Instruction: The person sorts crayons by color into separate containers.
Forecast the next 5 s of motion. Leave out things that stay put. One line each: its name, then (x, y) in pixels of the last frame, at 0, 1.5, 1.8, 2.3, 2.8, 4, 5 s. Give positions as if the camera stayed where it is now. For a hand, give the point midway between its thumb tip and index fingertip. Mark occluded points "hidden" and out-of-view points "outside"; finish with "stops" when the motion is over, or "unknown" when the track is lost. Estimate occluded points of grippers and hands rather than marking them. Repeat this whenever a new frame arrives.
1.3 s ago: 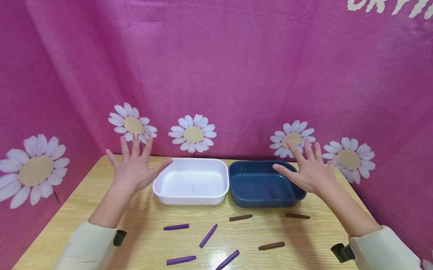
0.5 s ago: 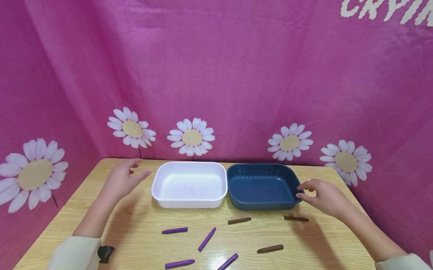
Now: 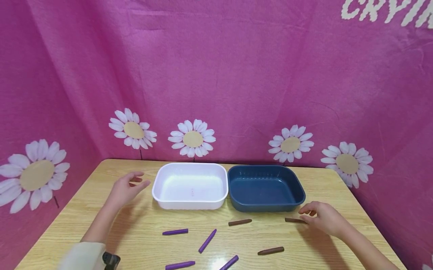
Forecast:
brown crayon: (296, 221) (298, 218) (297, 216) (288, 210) (273, 199) (237, 187) (208, 190)
left hand: (153, 176) (160, 184) stops
right hand: (298, 213) (293, 215) (291, 213) (283, 207) (270, 198) (237, 187) (211, 189)

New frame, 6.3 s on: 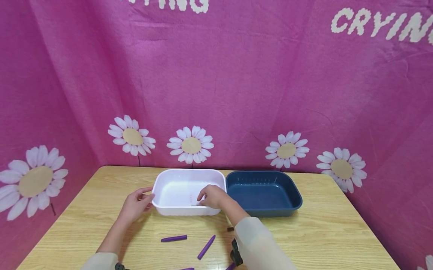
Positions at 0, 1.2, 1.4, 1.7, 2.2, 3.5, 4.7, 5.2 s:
brown crayon: (270, 256) (270, 256) (270, 256) (270, 256) (270, 256) (267, 253) (246, 211) (230, 202)
right hand: (202, 200) (225, 201) (233, 208) (245, 220) (264, 241) (266, 249) (247, 209) (232, 201)

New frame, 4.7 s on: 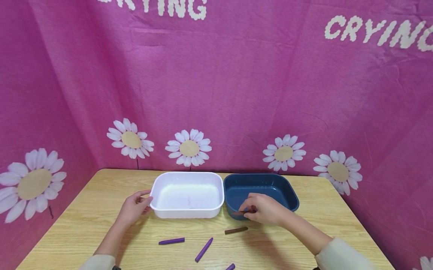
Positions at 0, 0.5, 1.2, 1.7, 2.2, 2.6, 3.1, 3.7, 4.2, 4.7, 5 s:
brown crayon: (244, 213) (227, 204) (205, 197) (198, 200) (197, 203) (198, 207) stops
right hand: (244, 211) (230, 203) (209, 196) (203, 199) (201, 201) (201, 201) (203, 197) (214, 199) (222, 209) (229, 221) (232, 228)

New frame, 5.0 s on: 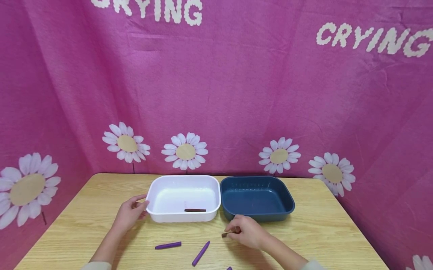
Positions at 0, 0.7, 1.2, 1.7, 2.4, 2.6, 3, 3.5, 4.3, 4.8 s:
brown crayon: (232, 233) (233, 234) (232, 235) (228, 227) (213, 210) (210, 205) (203, 201) (196, 201) (192, 205) (192, 209)
right hand: (228, 230) (233, 230) (234, 231) (229, 224) (216, 207) (213, 203) (206, 199) (199, 199) (197, 202) (197, 203)

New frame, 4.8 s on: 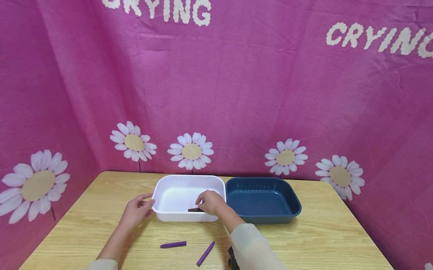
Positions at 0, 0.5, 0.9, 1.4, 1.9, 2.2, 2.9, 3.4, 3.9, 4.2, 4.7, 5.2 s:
left hand: (159, 195) (159, 195) (159, 195) (159, 196) (160, 196) (159, 195) (159, 196) (159, 196) (159, 196) (156, 198) (164, 217) (181, 237)
right hand: (202, 203) (201, 200) (201, 198) (209, 197) (225, 198) (240, 195) (281, 189) (296, 194) (293, 195) stops

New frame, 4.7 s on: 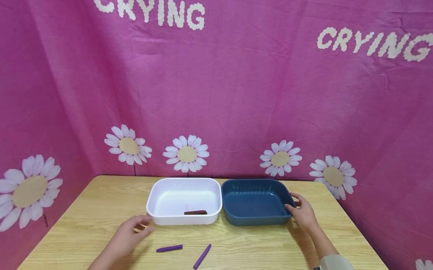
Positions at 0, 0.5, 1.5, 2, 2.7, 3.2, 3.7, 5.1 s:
purple crayon: (170, 248) (170, 248) (182, 237) (202, 220) (221, 205) (232, 199) (244, 202) (245, 215)
left hand: (159, 220) (177, 241) (189, 235) (206, 217) (225, 203) (235, 198) (245, 200) (249, 204)

